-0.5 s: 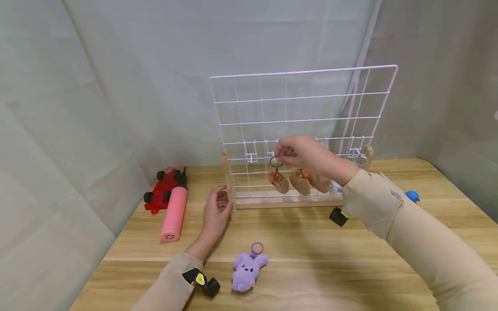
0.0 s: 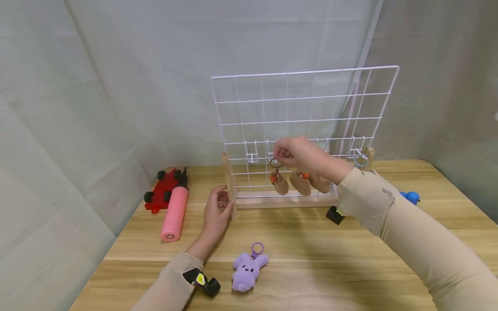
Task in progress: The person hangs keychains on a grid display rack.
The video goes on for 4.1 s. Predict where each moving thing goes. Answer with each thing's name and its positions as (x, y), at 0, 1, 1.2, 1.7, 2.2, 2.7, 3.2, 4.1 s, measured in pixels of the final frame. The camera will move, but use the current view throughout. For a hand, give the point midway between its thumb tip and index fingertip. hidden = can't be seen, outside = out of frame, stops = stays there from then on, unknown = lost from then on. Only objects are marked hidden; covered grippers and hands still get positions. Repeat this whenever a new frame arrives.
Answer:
right hand: (269, 160) (271, 157) (273, 158) (273, 170) (272, 192) (268, 214) (262, 233) (250, 249)

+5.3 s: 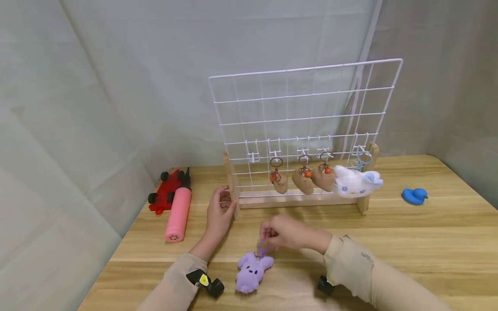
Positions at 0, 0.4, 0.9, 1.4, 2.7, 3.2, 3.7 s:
purple plush bunny keychain: (252, 271) (259, 263) (269, 233) (266, 217) (259, 181) stops
right hand: (256, 244) (256, 237) (258, 221) (256, 201) (247, 161) stops

